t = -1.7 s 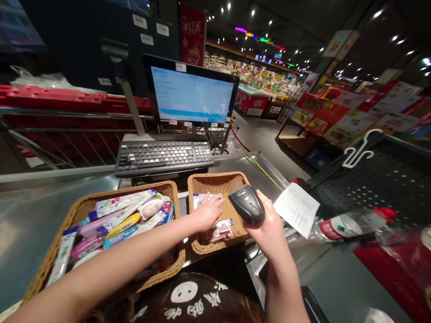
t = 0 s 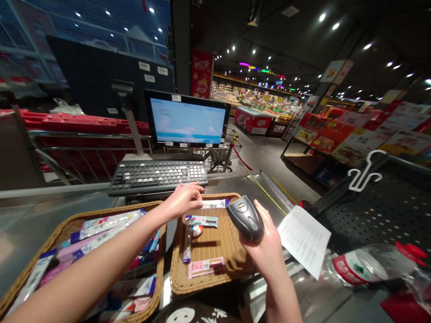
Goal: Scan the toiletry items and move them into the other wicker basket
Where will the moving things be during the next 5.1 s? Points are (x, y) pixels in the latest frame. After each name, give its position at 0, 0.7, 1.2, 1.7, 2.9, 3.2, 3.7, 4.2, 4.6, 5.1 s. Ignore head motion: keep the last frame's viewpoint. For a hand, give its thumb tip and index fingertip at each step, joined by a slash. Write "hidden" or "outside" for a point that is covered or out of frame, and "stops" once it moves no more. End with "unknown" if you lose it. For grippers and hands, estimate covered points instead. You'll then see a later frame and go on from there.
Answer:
black barcode scanner: (246, 218) (192, 225) (162, 238) (149, 247) (140, 251) (157, 249) (223, 238) (247, 227) (253, 221) (256, 222)
slim white packet with blue end: (213, 204) (164, 179) (131, 179) (114, 186) (119, 274) (130, 280) hidden hidden hidden hidden
pink flat packet: (206, 266) (206, 266) (206, 266) (206, 266) (206, 266) (206, 266) (206, 266) (206, 266) (215, 261) (214, 260)
left hand: (202, 204)/(198, 207) (146, 182)/(141, 187) (110, 184)/(107, 189) (91, 192)/(88, 199) (106, 264)/(105, 268) (131, 259)/(137, 260) (196, 255)/(198, 252) (201, 275)/(211, 262) (210, 255)/(215, 253) (208, 253)/(210, 249)
right hand: (246, 231)/(246, 207) (196, 239)/(190, 215) (169, 254)/(155, 230) (157, 261)/(142, 235) (141, 271)/(135, 244) (158, 267)/(153, 239) (225, 256)/(223, 228) (248, 243)/(247, 220) (253, 234)/(252, 216) (257, 236)/(256, 215)

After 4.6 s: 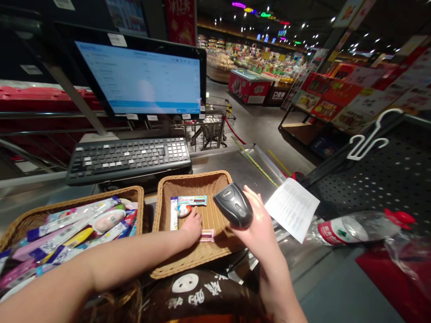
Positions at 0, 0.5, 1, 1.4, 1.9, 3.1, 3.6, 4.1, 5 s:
black barcode scanner: (234, 205) (236, 206) (238, 207) (228, 203) (166, 221) (8, 304) outside outside (195, 224)
pink flat packet: (205, 235) (205, 235) (207, 212) (193, 185) (144, 168) (13, 216) (15, 260) (12, 287) (8, 289)
left hand: (198, 233)/(204, 230) (195, 231)/(198, 228) (197, 215)/(200, 209) (172, 194)/(175, 185) (98, 185)/(94, 171) outside outside outside (155, 212)/(159, 201)
right hand: (233, 219)/(232, 199) (237, 220)/(237, 198) (238, 222)/(237, 201) (229, 218)/(225, 193) (172, 236)/(156, 210) outside outside outside (196, 240)/(195, 213)

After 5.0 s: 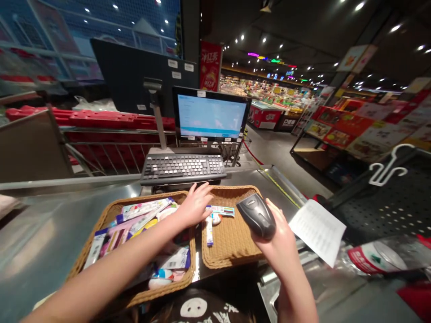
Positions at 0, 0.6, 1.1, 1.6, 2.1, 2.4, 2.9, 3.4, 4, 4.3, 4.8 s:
black barcode scanner: (256, 215) (274, 206) (275, 201) (275, 202) (263, 200) (243, 196) (207, 202) (191, 210) (183, 215) (182, 216) (189, 217)
light blue flat packet: (222, 211) (225, 212) (230, 220) (233, 214) (228, 194) (217, 182) (187, 175) (172, 176) (162, 193) (165, 208) (168, 229)
left hand: (210, 210)/(212, 202) (233, 211)/(233, 206) (233, 212)/(233, 209) (233, 211)/(239, 203) (222, 193)/(225, 187) (201, 183)/(206, 176) (166, 180)/(169, 170) (145, 183)/(148, 173) (135, 204)/(136, 193) (140, 219)/(143, 208) (147, 235)/(157, 225)
right hand: (257, 228)/(256, 207) (277, 218)/(274, 200) (276, 213)/(275, 194) (277, 215)/(275, 195) (266, 213)/(262, 194) (247, 210)/(241, 191) (214, 218)/(202, 198) (198, 227)/(185, 206) (188, 230)/(177, 212) (187, 231)/(177, 213) (194, 235)/(184, 215)

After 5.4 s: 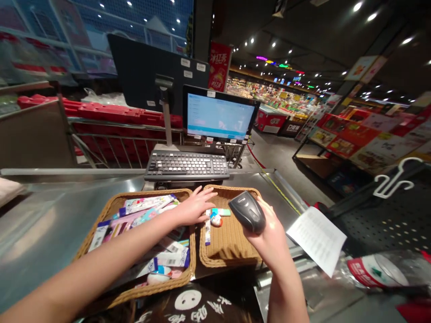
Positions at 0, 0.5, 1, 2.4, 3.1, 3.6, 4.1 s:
black barcode scanner: (247, 212) (273, 212) (277, 208) (281, 210) (280, 212) (285, 213) (286, 213)
small white and red egg-shaped item: (215, 220) hidden hidden hidden (229, 211) (241, 209) (249, 191)
left hand: (208, 217)/(215, 210) (224, 220)/(232, 217) (238, 223)/(238, 225) unknown
right hand: (249, 226)/(245, 205) (276, 227)/(272, 209) (280, 221)/(276, 205) (284, 224)/(281, 206) (284, 226)/(279, 208) (286, 226)/(285, 207) (288, 227)/(287, 205)

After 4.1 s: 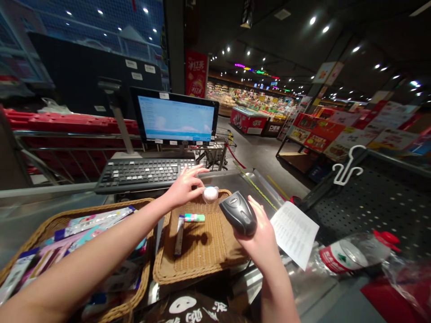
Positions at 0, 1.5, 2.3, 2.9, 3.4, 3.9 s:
black barcode scanner: (238, 213) (186, 215) (139, 231) (139, 232) (148, 232) (202, 201)
small white and red egg-shaped item: (210, 194) (156, 167) (112, 196) (136, 208) (143, 211) (143, 211)
left hand: (204, 188)/(201, 193) (140, 162)/(139, 169) (87, 194)/(87, 201) (119, 206)/(120, 211) (127, 209)/(128, 214) (183, 214)/(185, 212)
right hand: (240, 228)/(239, 204) (191, 231)/(182, 209) (147, 246)/(137, 221) (146, 249)/(137, 227) (155, 247)/(145, 228) (202, 211)/(200, 199)

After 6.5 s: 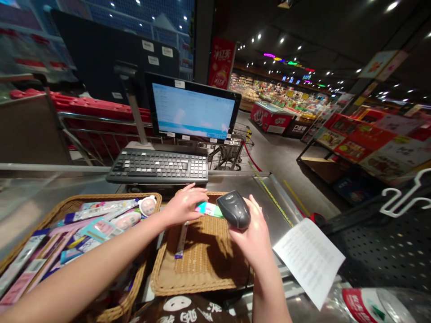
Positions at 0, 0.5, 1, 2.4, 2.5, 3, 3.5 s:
black barcode scanner: (234, 209) (210, 212) (145, 219) (107, 230) (103, 232) (74, 242) (59, 243)
small green and pink pack: (209, 209) (186, 192) (130, 175) (84, 191) (74, 197) (53, 216) (81, 210)
left hand: (202, 212)/(208, 204) (170, 196)/(178, 187) (110, 181)/(117, 168) (67, 199)/(72, 187) (57, 207)/(63, 194) (44, 226)/(49, 215) (66, 214)/(77, 208)
right hand: (234, 225)/(233, 205) (215, 229)/(211, 200) (154, 237)/(143, 203) (114, 251)/(99, 224) (108, 253)/(97, 225) (73, 267)/(72, 236) (61, 267)/(52, 238)

